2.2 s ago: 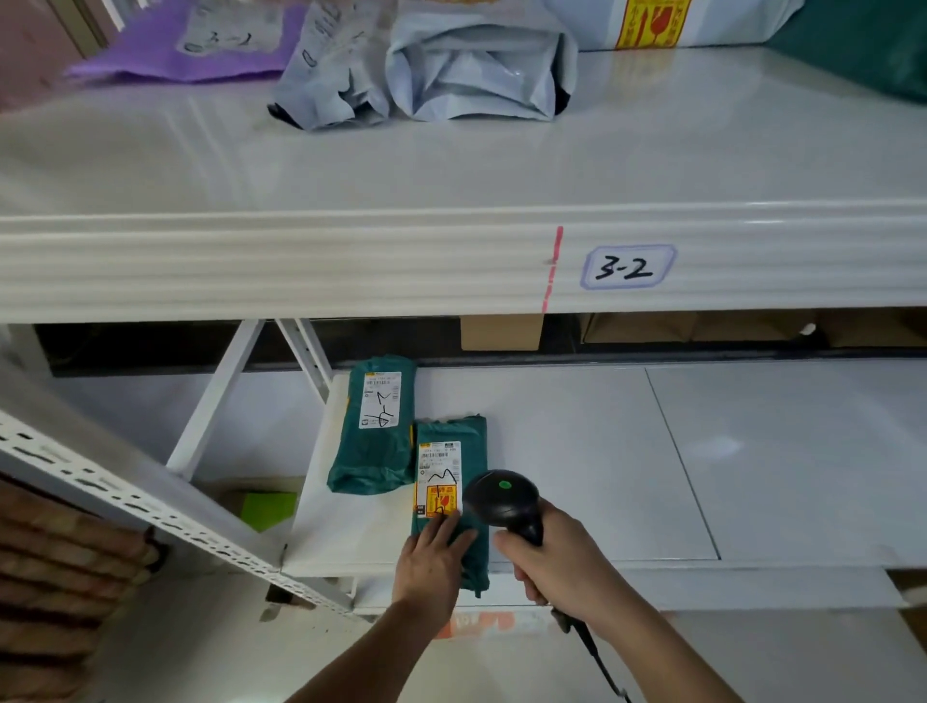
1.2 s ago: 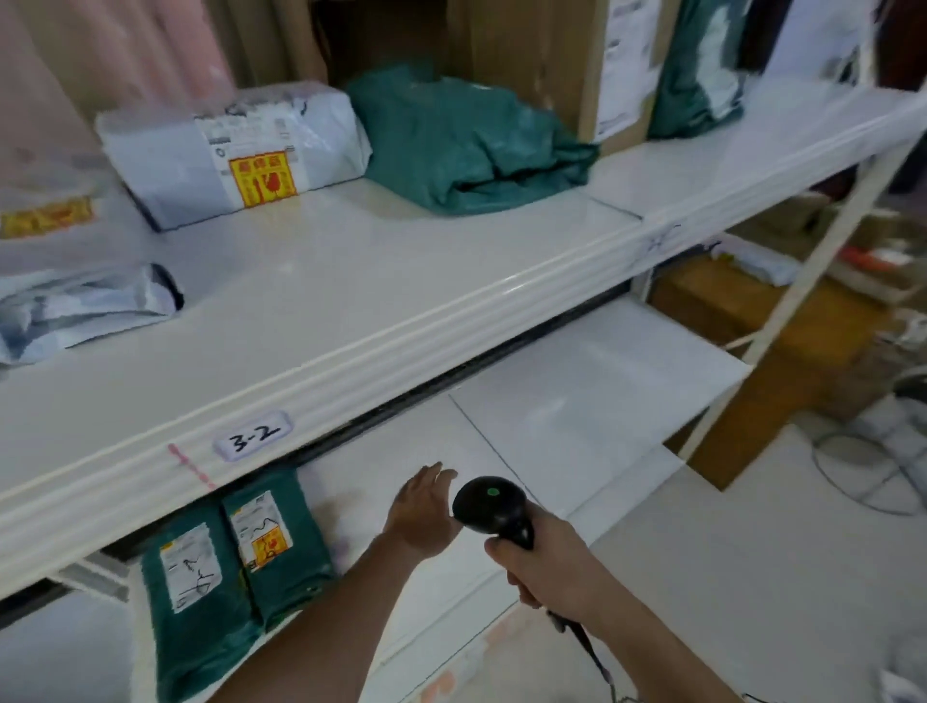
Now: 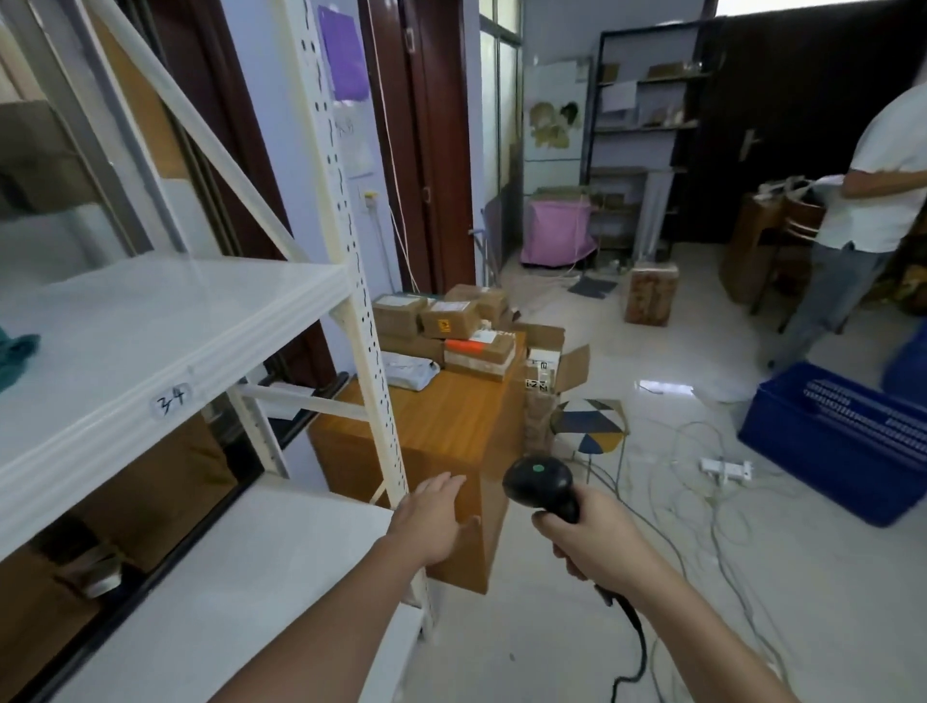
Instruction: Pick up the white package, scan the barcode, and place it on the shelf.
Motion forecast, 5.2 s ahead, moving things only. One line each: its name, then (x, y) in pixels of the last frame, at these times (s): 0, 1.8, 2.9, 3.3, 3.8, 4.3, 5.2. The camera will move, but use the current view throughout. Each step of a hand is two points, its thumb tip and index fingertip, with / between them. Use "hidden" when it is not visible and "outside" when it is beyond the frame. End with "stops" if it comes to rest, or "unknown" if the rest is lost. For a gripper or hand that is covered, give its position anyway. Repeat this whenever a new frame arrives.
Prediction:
black barcode scanner: (546, 488) (446, 313) (437, 316) (435, 313) (433, 304) (434, 294) (428, 305)
white plastic package: (406, 371) (398, 365) (377, 379) (408, 373) (446, 349) (431, 338) (408, 351)
left hand: (478, 515)/(464, 469) (419, 370)/(412, 380) (365, 385)/(364, 386) (368, 352)/(373, 353) (405, 324)/(409, 323) (407, 315)/(400, 337) (417, 335)/(411, 342)
right hand: (538, 516)/(538, 506) (448, 320)/(444, 316) (441, 322)/(442, 322) (443, 323)/(448, 319) (442, 315)/(440, 314) (434, 306)/(432, 303) (438, 315)/(442, 316)

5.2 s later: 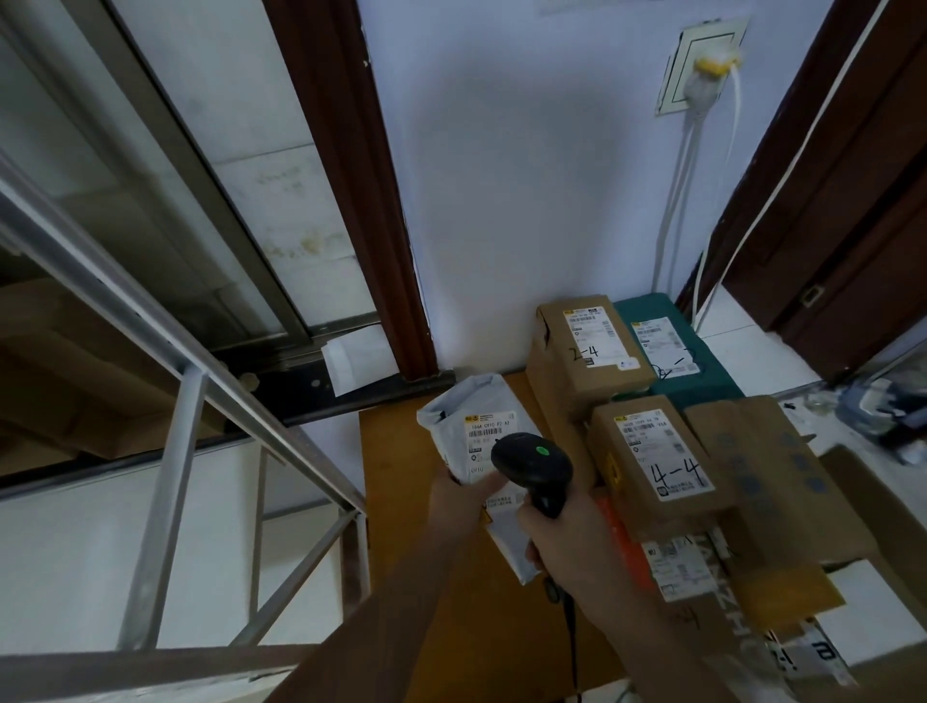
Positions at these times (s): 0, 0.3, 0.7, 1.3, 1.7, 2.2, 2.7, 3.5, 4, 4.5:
black barcode scanner: (536, 468) (526, 484) (517, 532) outside outside hidden hidden outside outside outside
white plastic package: (490, 467) (482, 480) (471, 507) (426, 677) outside outside outside outside outside outside
left hand: (504, 473)/(493, 466) (499, 496)/(487, 485) (494, 523)/(481, 503) (452, 679)/(427, 633) outside outside outside outside outside outside
right hand: (525, 517)/(535, 523) (514, 531)/(523, 544) (497, 581)/(502, 569) outside outside unknown

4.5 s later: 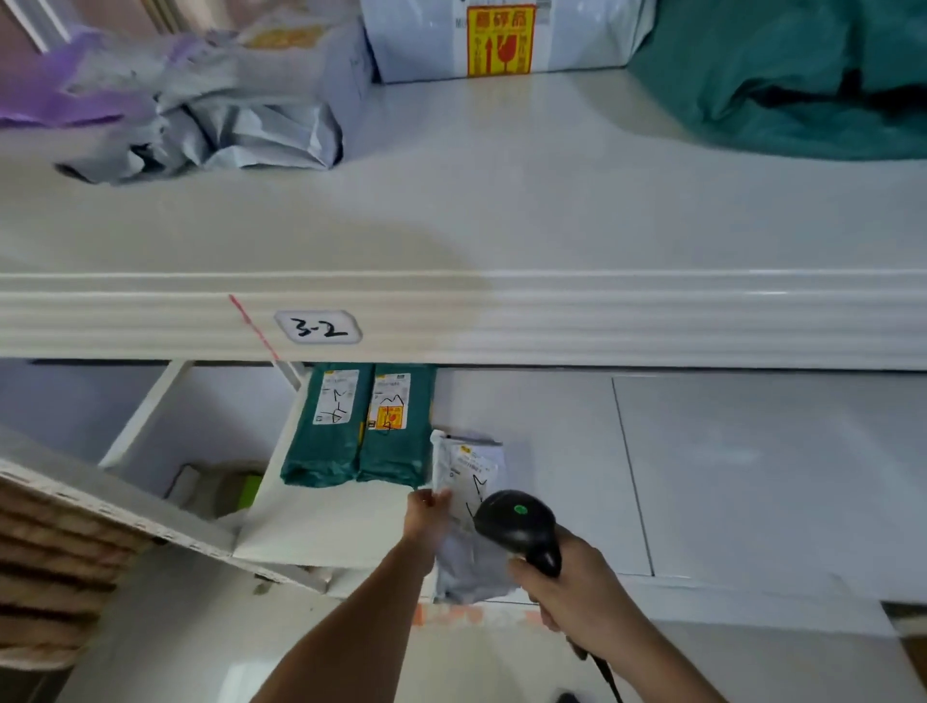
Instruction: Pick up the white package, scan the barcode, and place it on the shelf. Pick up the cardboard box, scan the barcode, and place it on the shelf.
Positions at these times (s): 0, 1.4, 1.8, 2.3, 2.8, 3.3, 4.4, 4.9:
black barcode scanner: (521, 529) (559, 551) (701, 612) outside hidden hidden outside outside
white plastic package: (471, 515) (450, 424) stops
left hand: (446, 495)/(437, 502) (490, 501)/(489, 456) (602, 546)/(587, 478) outside outside outside outside unknown
right hand: (512, 561)/(521, 561) (549, 586)/(554, 583) (671, 650)/(682, 646) outside unknown

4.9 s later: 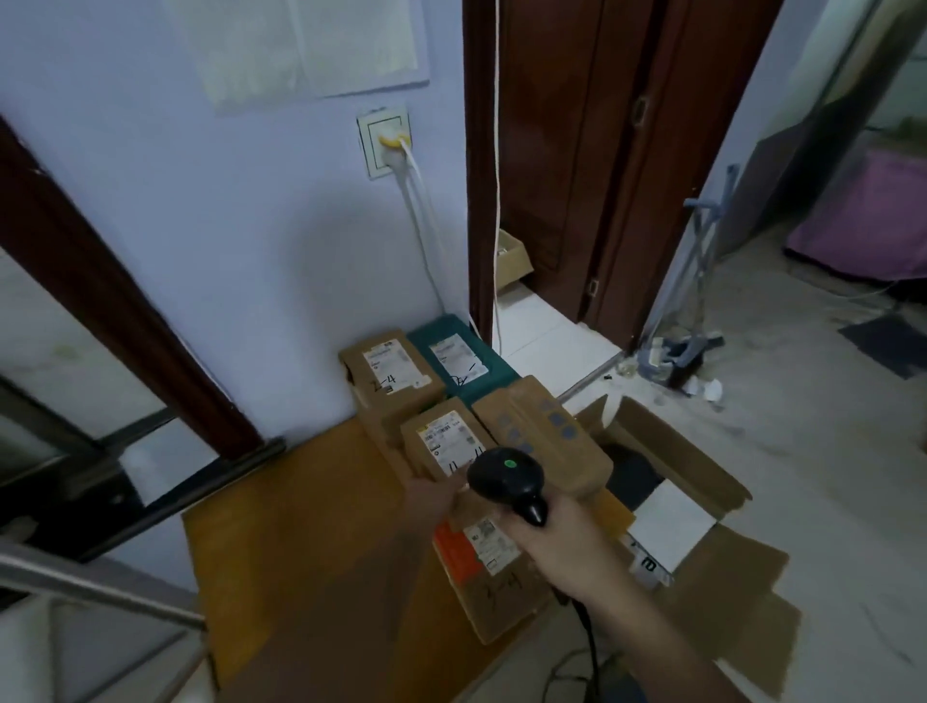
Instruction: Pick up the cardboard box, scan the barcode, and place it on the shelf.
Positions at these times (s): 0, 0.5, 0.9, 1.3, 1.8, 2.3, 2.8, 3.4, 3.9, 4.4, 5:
black barcode scanner: (511, 483) (509, 482) (498, 497) (500, 511) (485, 569) outside outside hidden hidden hidden hidden
small cardboard box marked 4-4: (449, 446) (455, 471) (450, 495) (451, 503) (437, 543) outside outside hidden hidden hidden hidden
right hand: (494, 512)/(501, 512) (494, 514)/(500, 514) (487, 531)/(496, 541) (490, 548)/(503, 565) (472, 610)/(493, 647) outside outside unknown

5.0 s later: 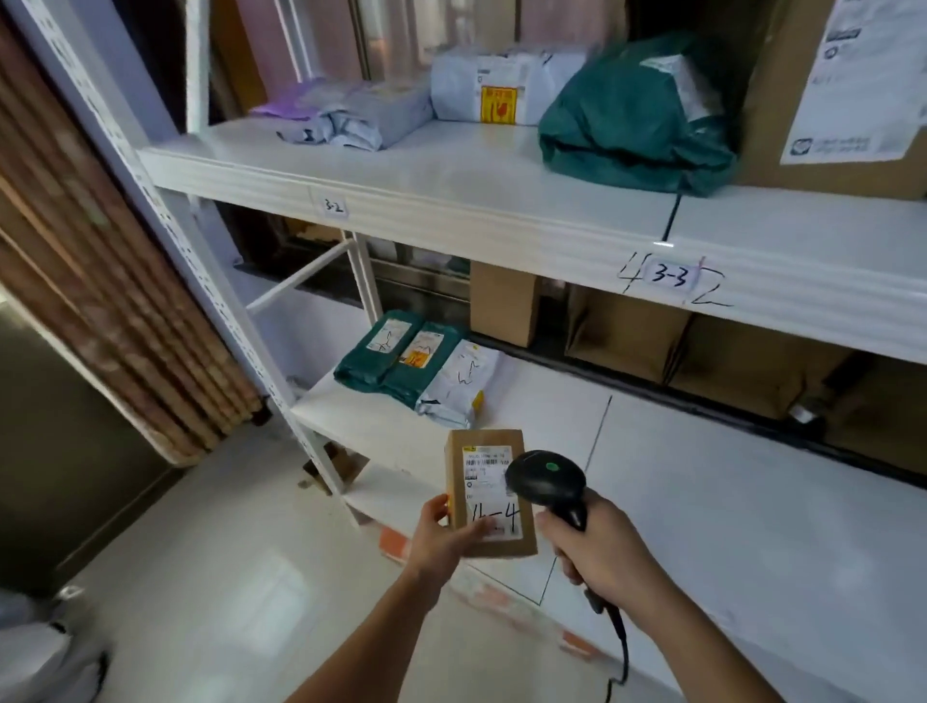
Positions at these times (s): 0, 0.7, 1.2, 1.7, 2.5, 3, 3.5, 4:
black barcode scanner: (550, 486) (533, 428) (511, 426) (532, 430) (611, 449) outside hidden hidden
small cardboard box marked 4-4: (490, 493) (485, 427) (483, 422) (496, 389) (510, 368) hidden hidden hidden
left hand: (494, 524)/(458, 502) (488, 450)/(476, 445) (478, 445)/(445, 444) (497, 415)/(494, 436) (594, 444)/(601, 432) outside outside outside
right hand: (541, 512)/(549, 522) (519, 446)/(524, 455) (494, 444)/(496, 449) (513, 447)/(517, 455) (586, 463)/(586, 468) outside unknown

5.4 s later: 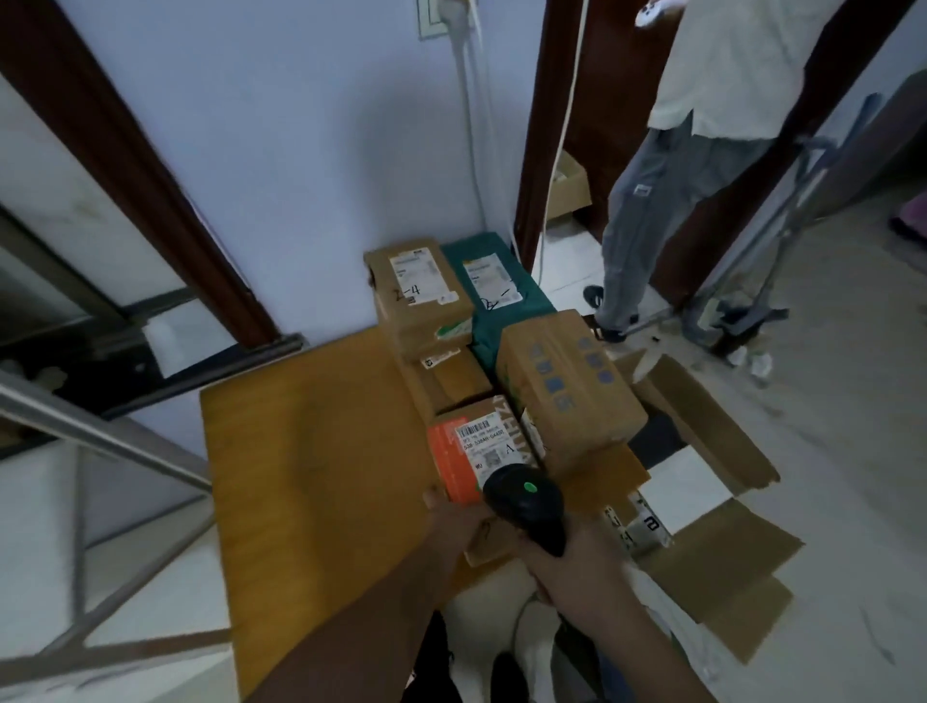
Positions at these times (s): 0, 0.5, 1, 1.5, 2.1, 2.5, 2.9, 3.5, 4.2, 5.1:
black barcode scanner: (529, 504) (566, 516) (564, 510) (547, 511) (560, 511) (571, 528) (559, 529) (541, 555) outside hidden
cardboard box with orange stripe: hidden (480, 469) (484, 483) (491, 487) (495, 492) (497, 493) (502, 509) (483, 529) (281, 694) outside
right hand: (515, 538)/(526, 544) (556, 554)/(567, 565) (553, 548)/(569, 565) (536, 551)/(551, 564) (547, 551)/(554, 559) (559, 566)/(571, 585) (545, 574)/(557, 583) (529, 607)/(536, 611) outside unknown

